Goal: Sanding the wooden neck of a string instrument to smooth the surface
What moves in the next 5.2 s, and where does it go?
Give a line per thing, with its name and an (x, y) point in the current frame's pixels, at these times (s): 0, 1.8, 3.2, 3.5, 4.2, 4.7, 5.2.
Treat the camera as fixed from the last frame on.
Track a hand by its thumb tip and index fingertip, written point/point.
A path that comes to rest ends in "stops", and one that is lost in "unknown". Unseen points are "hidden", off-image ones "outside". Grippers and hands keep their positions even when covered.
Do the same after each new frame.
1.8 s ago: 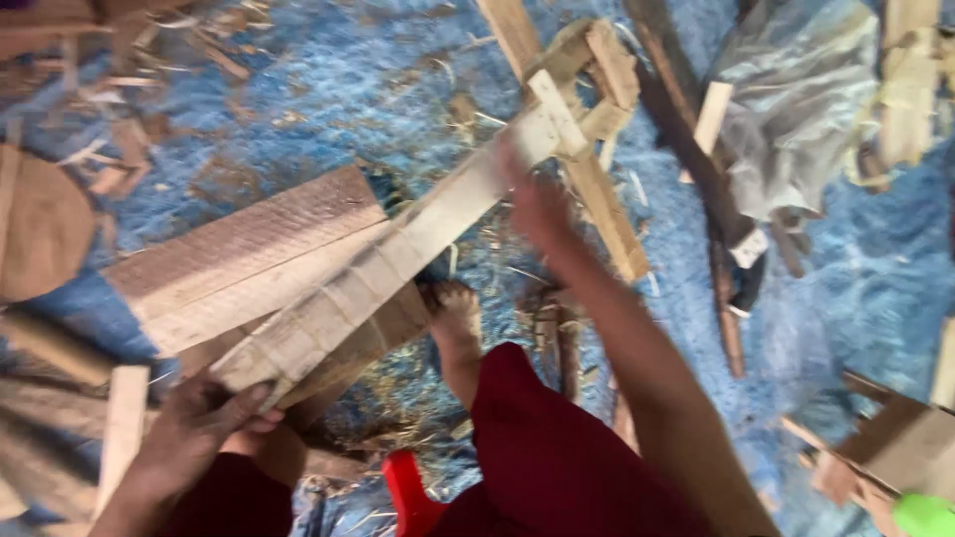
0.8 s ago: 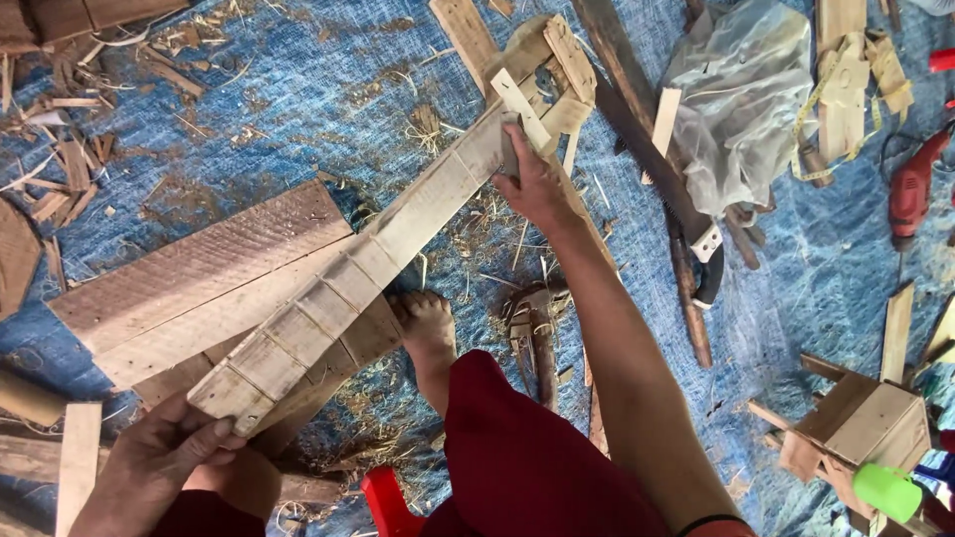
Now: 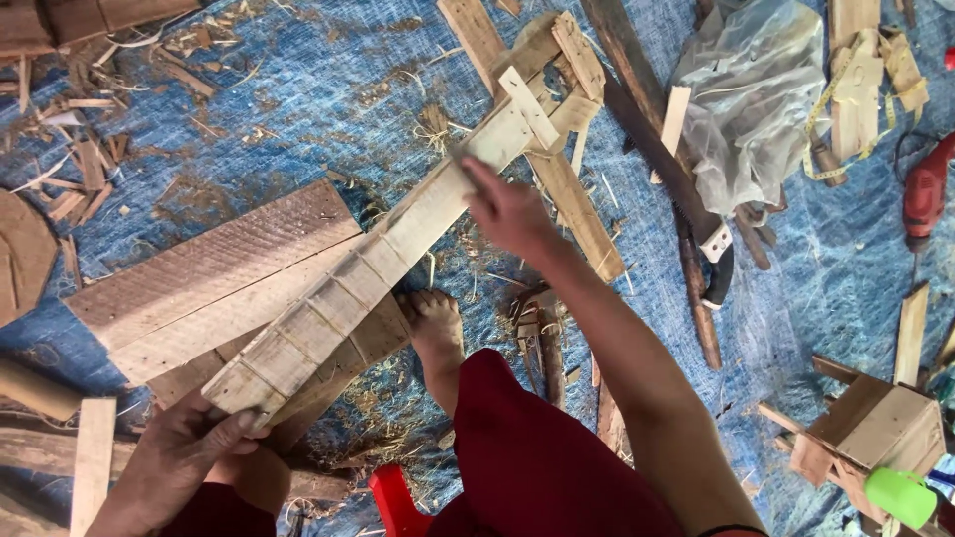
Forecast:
wooden guitar-shaped instrument neck: (413, 228) (418, 230) (431, 212) (434, 212) (434, 206) (428, 210) (431, 222)
gray folded sandpaper: (464, 164) (474, 138) (305, 276) (470, 125) (374, 244) (436, 197) (526, 94)
left hand: (248, 419)/(249, 418) (242, 421)/(247, 428) (275, 355)/(276, 342) (281, 363)/(284, 362) (292, 373)/(294, 379) (299, 362)/(299, 386) (268, 407)/(258, 352)
right hand: (466, 197)/(463, 159) (464, 153)/(463, 177) (333, 287)/(314, 287) (458, 139)/(462, 163) (404, 245)/(393, 246) (444, 208)/(442, 193) (518, 134)/(516, 117)

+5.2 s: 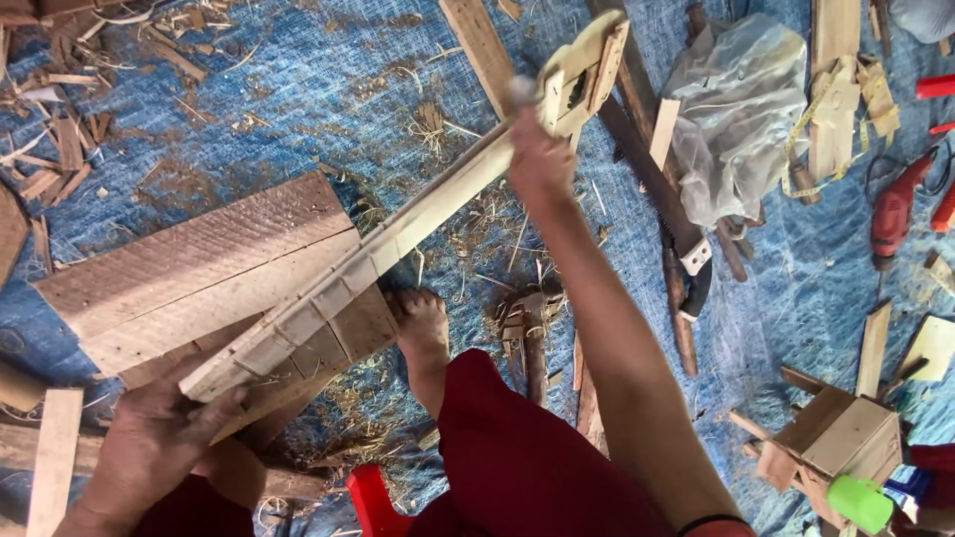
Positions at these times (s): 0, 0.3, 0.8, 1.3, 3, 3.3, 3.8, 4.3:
gray folded sandpaper: (521, 95) (444, 155) (423, 173) (217, 373) (490, 132) (324, 314) (325, 301) (557, 108)
left hand: (242, 401)/(234, 344) (235, 399)/(220, 351) (251, 392)/(230, 401) (252, 404)/(255, 379) (262, 392)/(273, 374) (265, 396)/(260, 330) (259, 373)/(258, 314) (220, 407)/(218, 354)
right hand: (511, 136)/(510, 118) (446, 184)/(446, 147) (420, 187)/(414, 191) (245, 382)/(237, 365) (490, 176)/(497, 167) (380, 276)/(392, 283) (364, 308)/(367, 322) (555, 162)/(559, 132)

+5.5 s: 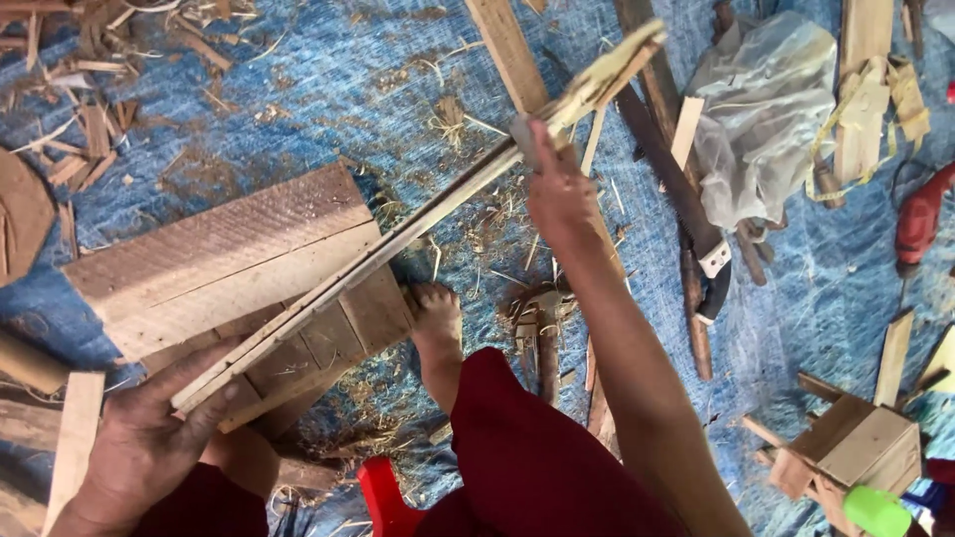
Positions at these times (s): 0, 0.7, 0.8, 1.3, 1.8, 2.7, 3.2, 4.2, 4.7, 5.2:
wooden guitar-shaped instrument neck: (427, 218) (436, 216) (432, 213) (434, 200) (408, 211) (414, 205) (411, 210) (429, 190) (433, 187) (395, 187)
gray folded sandpaper: (525, 139) (524, 142) (511, 137) (414, 206) (289, 314) (433, 190) (430, 197) (429, 228) (545, 182) (419, 182)
left hand: (232, 399)/(231, 347) (229, 395)/(229, 345) (230, 395)/(229, 345) (233, 386)/(232, 330) (234, 377)/(229, 328) (225, 369)/(217, 314) (225, 368)/(227, 312) (253, 393)/(235, 335) (245, 429)/(236, 348) (210, 428)/(205, 357)
right hand: (539, 169)/(521, 127) (532, 184)/(518, 124) (515, 179)/(505, 131) (423, 241)/(410, 193) (341, 333)/(298, 335) (467, 243)/(434, 187) (453, 219)/(447, 182) (448, 254)/(444, 207) (539, 201)/(555, 168) (441, 177)/(408, 171)

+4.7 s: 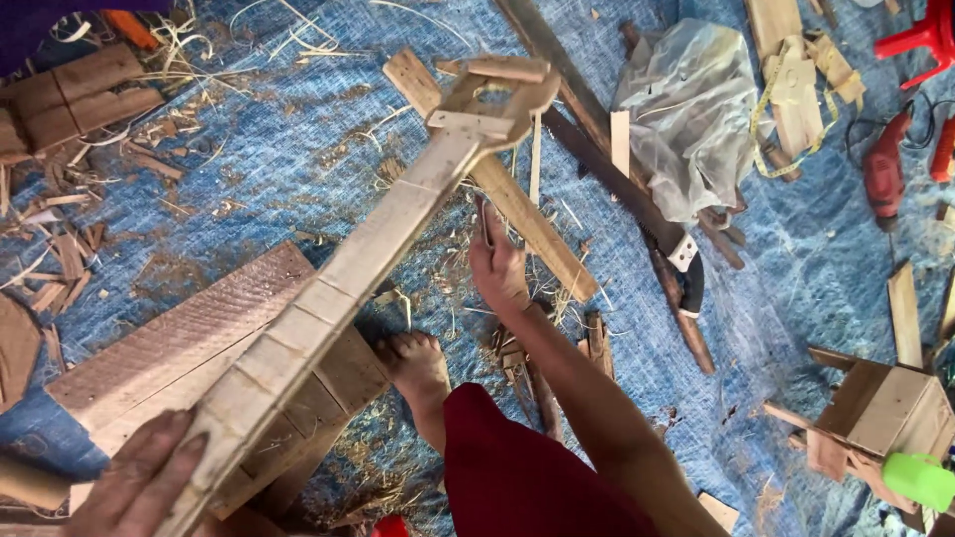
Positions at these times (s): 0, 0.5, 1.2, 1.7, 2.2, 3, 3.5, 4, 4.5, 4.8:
wooden guitar-shaped instrument neck: (373, 251) (349, 255) (346, 258) (352, 268) (356, 263) (330, 288) (327, 293) (331, 293) (328, 292) (340, 297)
gray folded sandpaper: (483, 222) (354, 250) (392, 181) (299, 310) (213, 474) (291, 384) (312, 281) (335, 285) (342, 256) (367, 277)
left hand: (223, 519)/(203, 441) (200, 526)/(186, 455) (207, 506)/(185, 466) (207, 509)/(197, 459) (222, 496)/(204, 471) (209, 505)/(235, 490) (210, 505)/(235, 481) (219, 503)/(245, 492) (212, 499)/(239, 488) (217, 506)/(240, 492)
right hand: (482, 240)/(489, 208) (371, 242)/(345, 242) (423, 217)/(394, 156) (295, 328)/(325, 351) (271, 455)/(177, 451) (299, 369)/(268, 358) (350, 298)/(303, 264) (365, 305)/(324, 271) (384, 278)/(335, 237) (401, 295)/(361, 258)

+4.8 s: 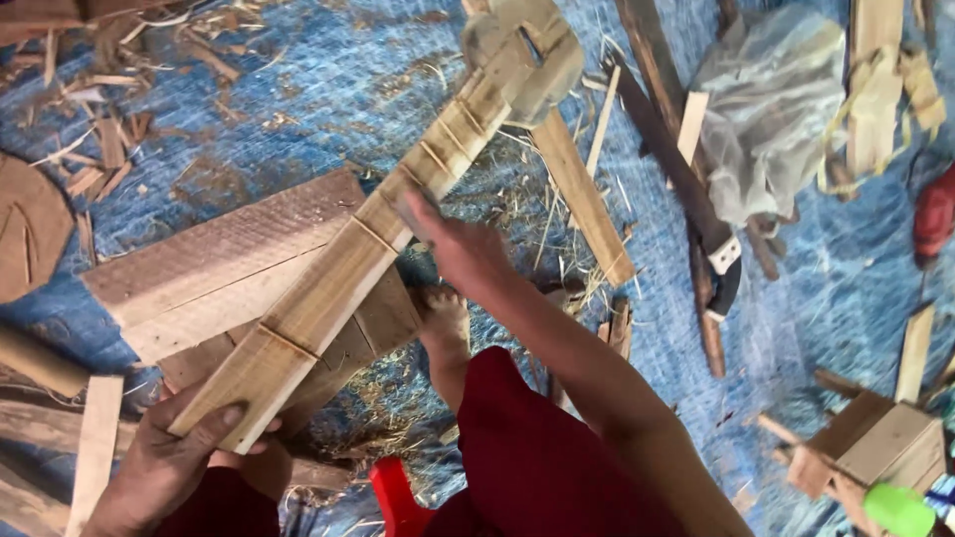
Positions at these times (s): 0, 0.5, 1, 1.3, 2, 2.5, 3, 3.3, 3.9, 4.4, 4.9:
wooden guitar-shaped instrument neck: (382, 228) (384, 254) (389, 253) (394, 276) (396, 272) (394, 277) (394, 272) (393, 274) (395, 274) (403, 276) (395, 279)
gray folded sandpaper: (413, 212) (534, 145) (493, 148) (512, 185) (579, 167) (588, 146) (555, 97) (543, 93) (545, 91) (588, 149) (565, 176)
left hand: (239, 414)/(260, 404) (192, 442)/(199, 410) (218, 444)/(228, 424) (220, 449)/(230, 423) (220, 441)/(229, 427) (218, 449)/(223, 432) (217, 444)/(214, 421) (219, 445)/(229, 431) (219, 446)/(230, 433) (230, 442)/(236, 424) (224, 443)/(229, 435)
right hand: (444, 238)/(413, 191) (550, 191)/(544, 131) (495, 159)/(497, 126) (524, 212)/(526, 167) (573, 207)/(583, 156) (579, 173)/(588, 129) (536, 117)/(552, 114) (551, 132)/(540, 78) (542, 125)/(548, 73) (588, 168)/(590, 131) (566, 210)/(558, 196)

